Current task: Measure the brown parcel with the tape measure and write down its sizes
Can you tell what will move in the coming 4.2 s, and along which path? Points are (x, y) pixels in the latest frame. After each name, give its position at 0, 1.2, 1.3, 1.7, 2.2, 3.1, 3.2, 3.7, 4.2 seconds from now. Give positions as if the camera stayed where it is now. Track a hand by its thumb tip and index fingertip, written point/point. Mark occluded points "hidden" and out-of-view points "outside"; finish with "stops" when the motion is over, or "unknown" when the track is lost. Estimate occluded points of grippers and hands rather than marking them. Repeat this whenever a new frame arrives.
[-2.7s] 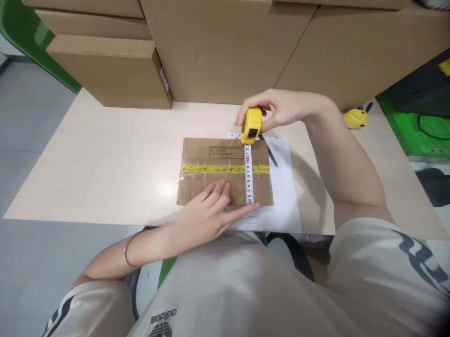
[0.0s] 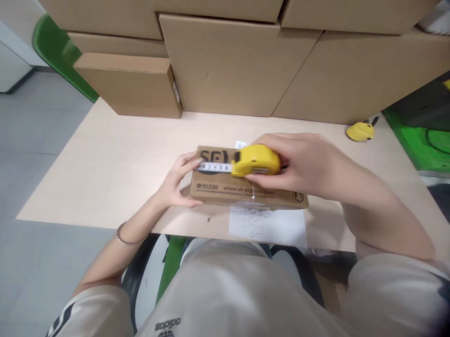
brown cardboard parcel with yellow tape: (248, 180) (246, 187) (243, 193) (235, 188) stops
yellow tape measure: (257, 161) (218, 125) (245, 132) (237, 165) stops
black pen: hidden hidden hidden hidden (269, 152) (315, 158) stops
left hand: (200, 208)/(196, 162) (197, 186)/(193, 144) (195, 166)/(199, 147) (203, 157)/(207, 161) (205, 158)/(210, 153) (203, 159)/(207, 157) stops
right hand: (249, 176)/(256, 163) (209, 148)/(189, 106) (228, 147)/(215, 109) (228, 166)/(220, 157) (277, 158)/(281, 165) (273, 164)/(287, 164) stops

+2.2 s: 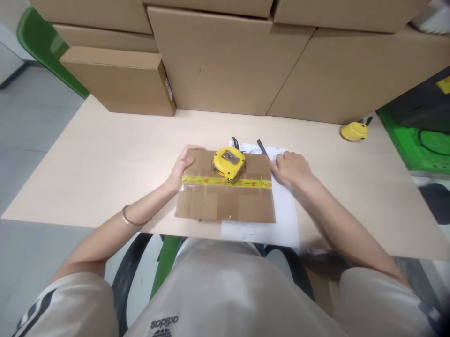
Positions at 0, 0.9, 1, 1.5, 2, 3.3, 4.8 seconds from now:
yellow tape measure: (229, 162) (229, 162) (229, 162) (229, 162) (229, 162) (229, 162) (209, 155)
black pen: (264, 151) (308, 158) (308, 158) (307, 155) (306, 155) (305, 151) (253, 147)
left hand: (196, 157)/(202, 151) (194, 157)/(198, 155) (194, 157)/(198, 156) (193, 157)/(198, 156) (194, 157)/(199, 156) (195, 157)/(199, 156) (174, 147)/(204, 161)
right hand: (270, 158)/(275, 164) (266, 163)/(280, 163) (266, 163)/(280, 164) (266, 164)/(280, 163) (267, 162)/(279, 163) (268, 160)/(280, 163) (199, 175)/(202, 151)

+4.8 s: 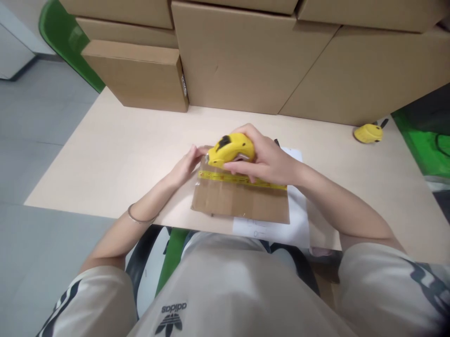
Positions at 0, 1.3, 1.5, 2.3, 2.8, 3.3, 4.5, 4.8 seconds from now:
brown cardboard parcel with yellow tape: (240, 188) (240, 188) (240, 188) (240, 188) (240, 188) (240, 188) (254, 173) (254, 180)
yellow tape measure: (231, 151) (315, 175) (228, 166) (273, 216) (270, 133) (275, 174) (228, 151) (213, 144)
left hand: (191, 142)/(217, 157) (207, 167)/(215, 156) (204, 161)/(213, 157) (248, 232)/(248, 222) (252, 241)/(265, 219) (256, 250)/(257, 222) (208, 203)/(206, 151) (206, 201)/(188, 138)
right hand: (221, 169)/(222, 146) (297, 187)/(296, 172) (225, 174)/(219, 164) (281, 216)/(269, 221) (259, 137)/(257, 139) (275, 173)/(264, 175) unknown

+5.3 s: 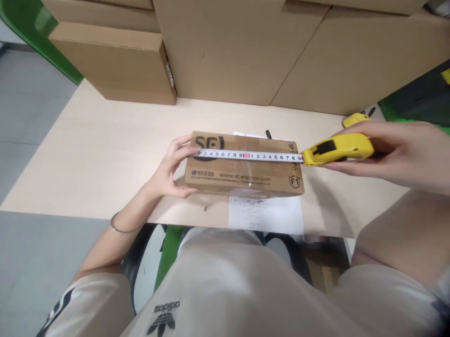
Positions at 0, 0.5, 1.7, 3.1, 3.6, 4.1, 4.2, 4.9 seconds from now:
brown cardboard parcel with yellow tape: (244, 165) (244, 166) (232, 178) stops
yellow tape measure: (339, 149) (304, 142) (234, 165) stops
black pen: (268, 135) (268, 135) (268, 135) (302, 142) (303, 142) (301, 142) (300, 144) (275, 139)
left hand: (197, 197)/(197, 152) (196, 198)/(195, 149) (198, 149)/(199, 149) (200, 144)/(204, 147) stops
right hand: (326, 168)/(321, 150) (292, 163)/(295, 148) (262, 127)/(260, 130) (266, 144)/(272, 152) (268, 144)/(274, 153) (265, 145)/(272, 154) (264, 146)/(272, 154) (265, 151)/(282, 162)

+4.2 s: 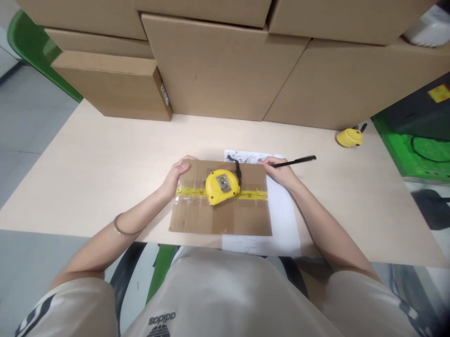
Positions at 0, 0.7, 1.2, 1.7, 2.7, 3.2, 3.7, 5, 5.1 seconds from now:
yellow tape measure: (222, 186) (222, 186) (222, 185) (208, 181) (292, 191) (195, 186) (258, 229) (250, 186) (250, 183)
black pen: (292, 162) (268, 155) (261, 158) (251, 163) stops
left hand: (190, 163)/(196, 165) (191, 162)/(196, 165) (181, 169)/(194, 171) (165, 160)/(193, 173) (187, 184)/(195, 173) (169, 166)/(195, 169) (207, 239)/(223, 229) (236, 262)/(247, 235) (234, 260)/(247, 236)
right hand: (257, 162)/(265, 170) (259, 167)/(276, 178) (238, 185)/(225, 163) (200, 201)/(190, 174) (285, 205)/(283, 186) (198, 194)/(185, 183) (262, 232)/(248, 233) unknown

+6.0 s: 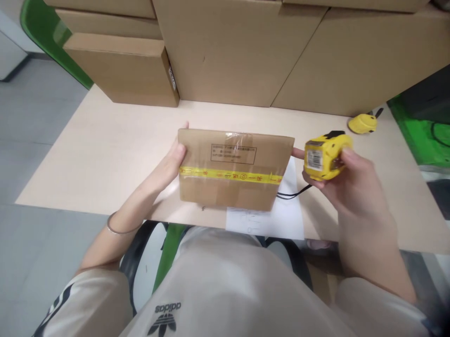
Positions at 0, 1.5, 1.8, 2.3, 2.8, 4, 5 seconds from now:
brown cardboard parcel with yellow tape: (234, 169) (244, 166) (244, 167) (235, 187) (228, 179) stops
yellow tape measure: (326, 156) (337, 149) (262, 139) (231, 123) (225, 171) stops
black pen: (260, 142) (260, 142) hidden hidden hidden (302, 146) (303, 145)
left hand: (180, 146)/(196, 132) (198, 196)/(198, 152) (198, 200)/(190, 141) (189, 153)/(199, 144) (195, 146)/(203, 150) (197, 146)/(200, 148) (197, 147)/(200, 147)
right hand: (326, 147)/(301, 150) (332, 168)/(329, 151) (249, 158)/(266, 146) (215, 142)/(206, 98) (228, 145)/(232, 139) (266, 147)/(272, 153) (264, 147)/(273, 154)

